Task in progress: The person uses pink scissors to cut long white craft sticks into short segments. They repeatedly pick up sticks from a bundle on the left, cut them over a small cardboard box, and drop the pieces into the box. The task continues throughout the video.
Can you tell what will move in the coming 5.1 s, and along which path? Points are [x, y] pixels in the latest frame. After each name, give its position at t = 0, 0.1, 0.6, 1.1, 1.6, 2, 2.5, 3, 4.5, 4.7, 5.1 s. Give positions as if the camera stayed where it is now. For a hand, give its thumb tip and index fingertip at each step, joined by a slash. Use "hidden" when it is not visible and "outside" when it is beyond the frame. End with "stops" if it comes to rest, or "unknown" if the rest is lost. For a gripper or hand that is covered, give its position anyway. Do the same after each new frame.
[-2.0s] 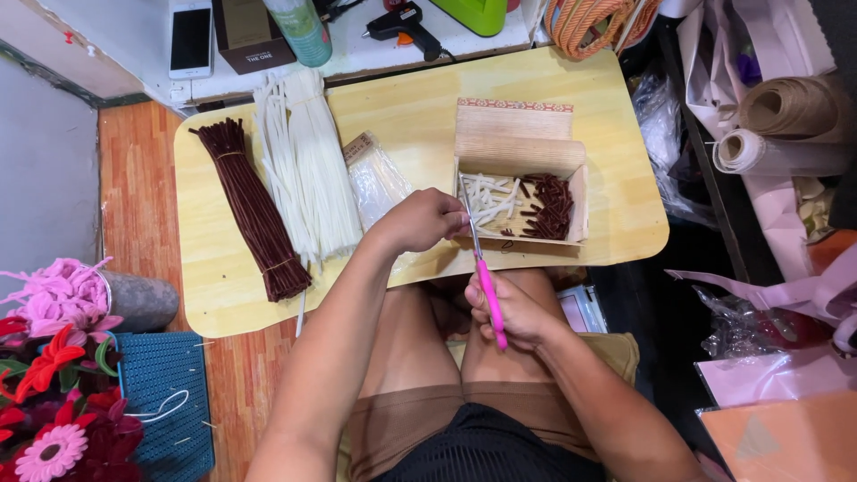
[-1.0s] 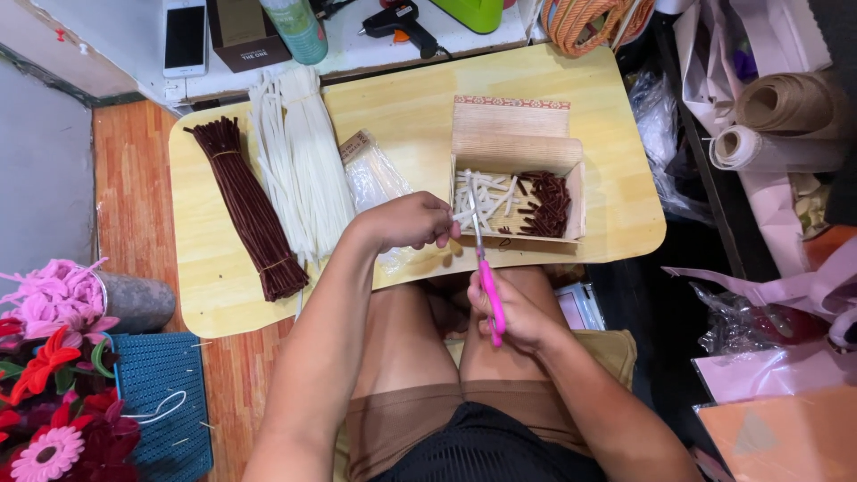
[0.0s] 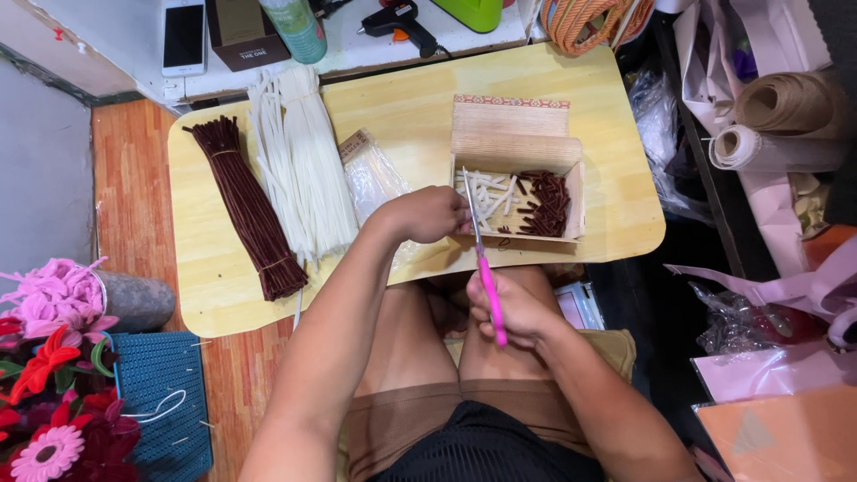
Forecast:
pink-handled scissors: [482, 257] [483, 255] [499, 255] [374, 224] [323, 161] [329, 165] [346, 165] [496, 245] [502, 271] [483, 260] [477, 250]
white pipe cleaner: hidden hidden hidden hidden hidden hidden [272, 124] [475, 186] [462, 227] [428, 220] [464, 201]
left hand: [468, 214]/[466, 234] [469, 208]/[468, 230] [458, 179]/[462, 149] [303, 205]/[290, 192] [305, 202]/[292, 187] [303, 199]/[296, 190] [286, 195]/[291, 191] [422, 251]/[425, 247] [388, 263]/[387, 257] [433, 229]/[429, 202] [461, 206]/[462, 203]
right hand: [465, 284]/[479, 296] [466, 280]/[478, 295] [485, 269]/[490, 289] [353, 265]/[373, 257] [301, 200]/[314, 186] [302, 201]/[318, 192] [317, 198]/[332, 193] [455, 277]/[468, 247] [481, 301]/[485, 300] [459, 287]/[468, 292] [458, 261]/[462, 272]

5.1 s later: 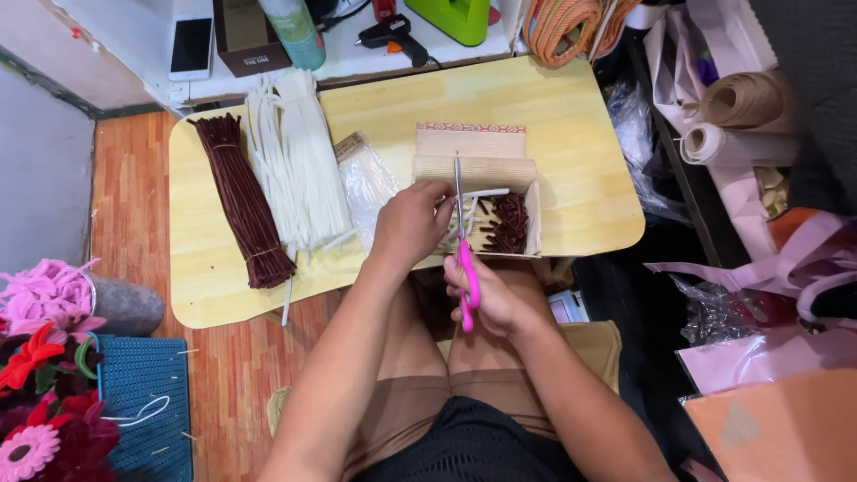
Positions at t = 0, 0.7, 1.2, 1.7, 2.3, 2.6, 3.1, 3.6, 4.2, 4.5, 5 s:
pink-handled scissors: [463, 242] [455, 243] [453, 248] [458, 256] [451, 256] [461, 251] [450, 252] [449, 253] [448, 257] [461, 252] [446, 254]
white pipe cleaner: [451, 198] [442, 207] [441, 211] [435, 207] [436, 204] [433, 200] [438, 209] [441, 212] [431, 203] [430, 202] [440, 208]
left hand: [449, 202]/[450, 201] [440, 209]/[443, 210] [438, 214]/[439, 213] [431, 205]/[429, 215] [429, 207]/[431, 210] [426, 204]/[428, 205] [427, 210]/[431, 219] [427, 213]/[430, 225] [423, 207]/[424, 211] [425, 205]/[427, 211] [427, 217]/[423, 222]
right hand: [445, 250]/[449, 264] [443, 251]/[436, 261] [438, 256]/[444, 273] [449, 260]/[448, 282] [438, 272]/[447, 284] [445, 262]/[452, 277] [435, 265]/[444, 280] [433, 265]/[441, 281] [435, 270]/[441, 282] [440, 260]/[451, 276] [429, 269]/[441, 283]

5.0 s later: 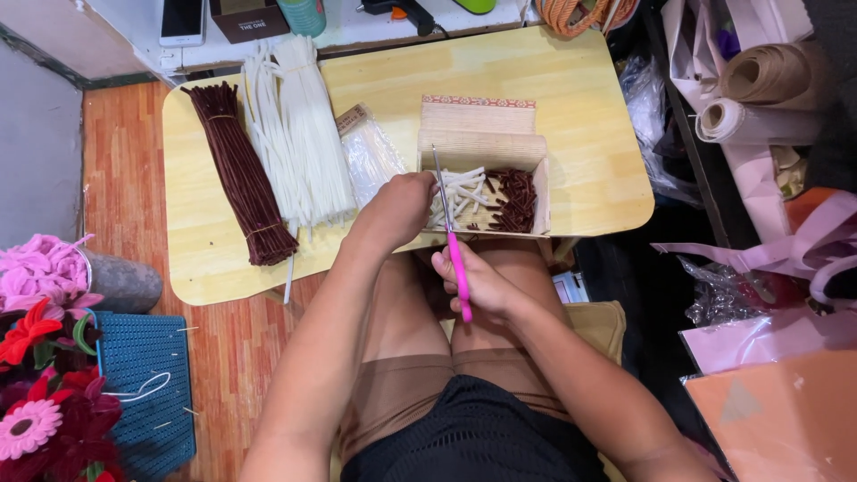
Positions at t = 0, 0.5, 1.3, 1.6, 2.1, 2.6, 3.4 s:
pink-handled scissors: [451, 233] [454, 233] [464, 235] [450, 243] [457, 241] [485, 231] [354, 188]
left hand: [430, 194]/[426, 199] [427, 191]/[429, 200] [422, 193]/[430, 211] [428, 196]/[430, 214] [433, 191]/[441, 203] [424, 176]/[432, 161] [307, 188]/[298, 177]
right hand: [433, 248]/[446, 263] [437, 250]/[455, 267] [444, 255]/[455, 266] [435, 261]/[446, 272] [440, 257]/[453, 273] [476, 237]/[480, 259] [324, 219]/[345, 215]

